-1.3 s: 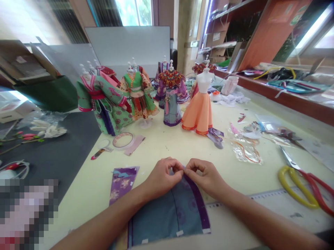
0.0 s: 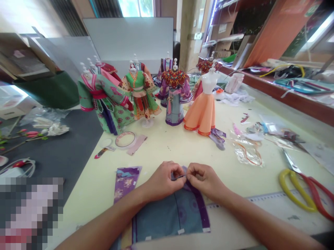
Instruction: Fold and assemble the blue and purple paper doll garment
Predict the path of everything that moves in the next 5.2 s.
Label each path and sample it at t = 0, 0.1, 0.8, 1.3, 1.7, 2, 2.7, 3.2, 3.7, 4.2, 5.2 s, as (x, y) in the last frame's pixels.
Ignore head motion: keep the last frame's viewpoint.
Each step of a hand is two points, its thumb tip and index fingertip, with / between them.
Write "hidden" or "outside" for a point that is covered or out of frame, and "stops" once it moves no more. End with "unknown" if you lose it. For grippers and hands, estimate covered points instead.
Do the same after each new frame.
left hand: (184, 179)/(184, 180) (183, 178)/(184, 181) (183, 173)/(183, 177) (183, 174)/(184, 178) (183, 175)/(184, 179) (183, 175)/(184, 180) (183, 173)/(184, 177) (184, 172)/(186, 174) (185, 172)/(185, 176) (185, 174)/(184, 179) (184, 170)/(186, 172)
right hand: (189, 177)/(191, 181) (189, 177)/(191, 182) (189, 170)/(189, 172) (190, 175)/(186, 177) (190, 175)/(187, 179) (190, 175)/(188, 180) (191, 170)/(191, 177) (189, 170)/(190, 174) (189, 171)/(191, 176) (191, 174)/(190, 177) (189, 169)/(190, 174)

